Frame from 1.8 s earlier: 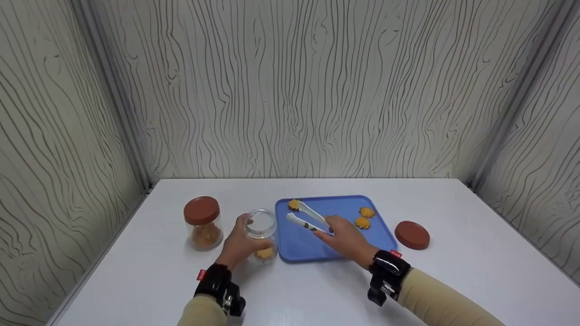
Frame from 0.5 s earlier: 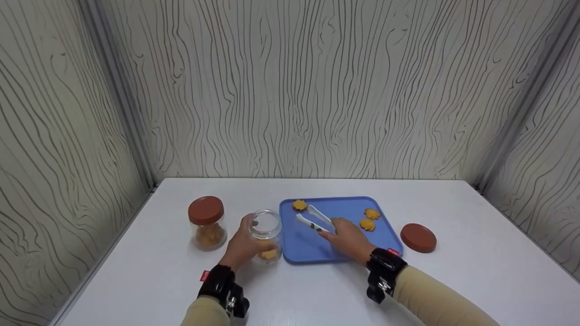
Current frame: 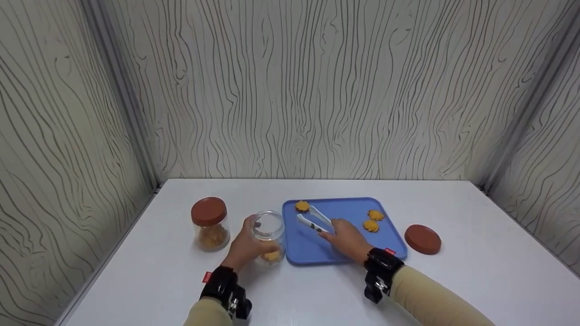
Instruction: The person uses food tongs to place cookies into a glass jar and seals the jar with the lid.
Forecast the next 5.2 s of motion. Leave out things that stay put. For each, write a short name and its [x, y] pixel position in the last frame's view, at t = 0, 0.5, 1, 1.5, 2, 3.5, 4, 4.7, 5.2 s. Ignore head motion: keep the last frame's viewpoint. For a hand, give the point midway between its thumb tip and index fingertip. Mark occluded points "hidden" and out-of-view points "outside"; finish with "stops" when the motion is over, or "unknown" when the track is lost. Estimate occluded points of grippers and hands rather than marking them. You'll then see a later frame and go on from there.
white food tongs: [321, 223] [320, 220] [319, 219] [317, 217] [316, 217] [315, 213] [327, 215] [332, 216] [334, 220]
orange flower-shaped cookie: [303, 206] [303, 206] [303, 206] [303, 206] [303, 206] [306, 203] [315, 205] [320, 206] [321, 209]
right hand: [330, 242] [331, 239] [331, 238] [330, 237] [329, 236] [327, 231] [338, 234] [344, 236] [347, 241]

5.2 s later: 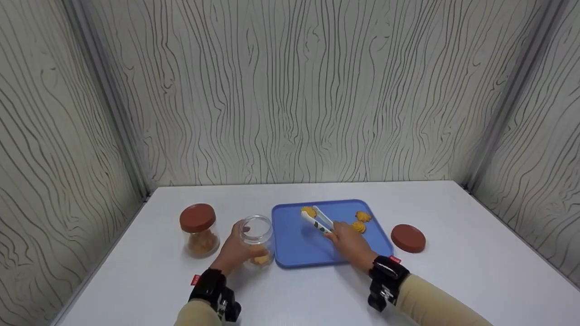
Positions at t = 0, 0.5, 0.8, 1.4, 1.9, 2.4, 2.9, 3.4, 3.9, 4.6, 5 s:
white food tongs: [322, 222] [325, 222] [326, 222] [319, 222] [312, 223] [297, 227] [283, 229] [272, 232] [281, 230] [303, 230] [312, 230]
orange flower-shaped cookie: [308, 212] [311, 210] [311, 210] [303, 209] [295, 210] [278, 213] [262, 216] [255, 225] hidden hidden hidden
right hand: [335, 242] [337, 240] [338, 239] [334, 238] [327, 237] [311, 240] [297, 241] [290, 243] [295, 242] [317, 244] [325, 244]

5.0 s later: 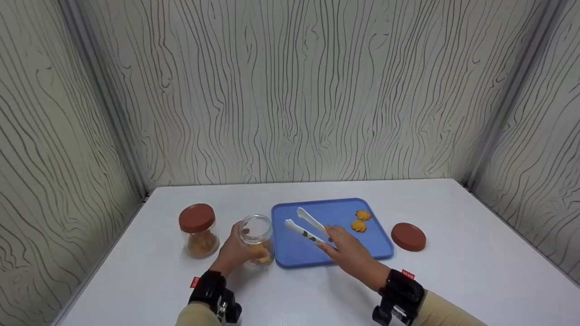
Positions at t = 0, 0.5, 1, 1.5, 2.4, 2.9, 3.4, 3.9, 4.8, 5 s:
white food tongs: [312, 229] [323, 230] [331, 229] [339, 230] [351, 233] [352, 235] [352, 237] [349, 236] [345, 230] [344, 231]
orange flower-shaped cookie: [338, 231] [338, 231] [338, 231] [338, 231] [338, 231] [338, 231] [338, 231] [337, 229] [330, 221] [328, 222]
right hand: [325, 244] [336, 245] [344, 245] [353, 247] [366, 248] [367, 250] [368, 254] [365, 255] [360, 251] [359, 252]

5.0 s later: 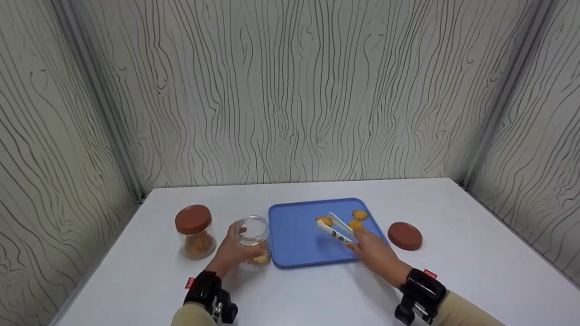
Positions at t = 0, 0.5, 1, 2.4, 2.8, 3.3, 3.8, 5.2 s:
white food tongs: [341, 231] [328, 227] [308, 227] [275, 232] [294, 231] [312, 231] [328, 230] [355, 232]
orange flower-shaped cookie: [324, 222] [311, 217] [289, 216] hidden hidden hidden hidden hidden
right hand: [356, 251] [344, 244] [324, 241] [290, 246] [307, 245] [326, 244] [341, 246] [369, 246]

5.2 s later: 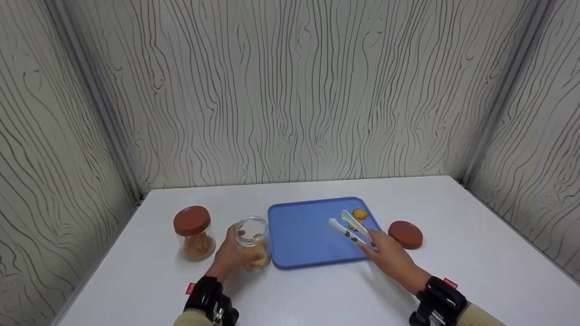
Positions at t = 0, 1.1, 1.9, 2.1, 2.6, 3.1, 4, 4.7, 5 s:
white food tongs: [355, 232] [371, 231] [369, 232] [367, 231] [366, 231] [367, 230] [347, 232] [329, 229] [321, 229]
orange flower-shaped cookie: [354, 225] [354, 225] [354, 225] [355, 224] [355, 224] [352, 222] [330, 224] [311, 221] [302, 220]
right hand: [369, 245] [386, 249] [385, 252] [383, 251] [381, 251] [381, 249] [363, 249] [346, 246] [338, 244]

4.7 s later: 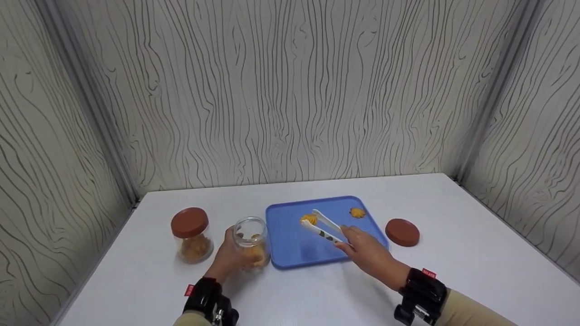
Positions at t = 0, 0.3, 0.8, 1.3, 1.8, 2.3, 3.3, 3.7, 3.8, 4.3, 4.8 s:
white food tongs: [327, 228] [319, 228] [309, 227] [294, 226] [284, 229] [276, 228] [271, 228] [279, 227] [280, 226] [284, 226] [291, 225]
orange flower-shaped cookie: [309, 220] [300, 219] [290, 218] [274, 218] [263, 221] [256, 219] hidden hidden hidden hidden hidden
right hand: [344, 244] [337, 243] [326, 241] [311, 240] [301, 242] [293, 240] [288, 239] [296, 240] [296, 239] [300, 239] [307, 239]

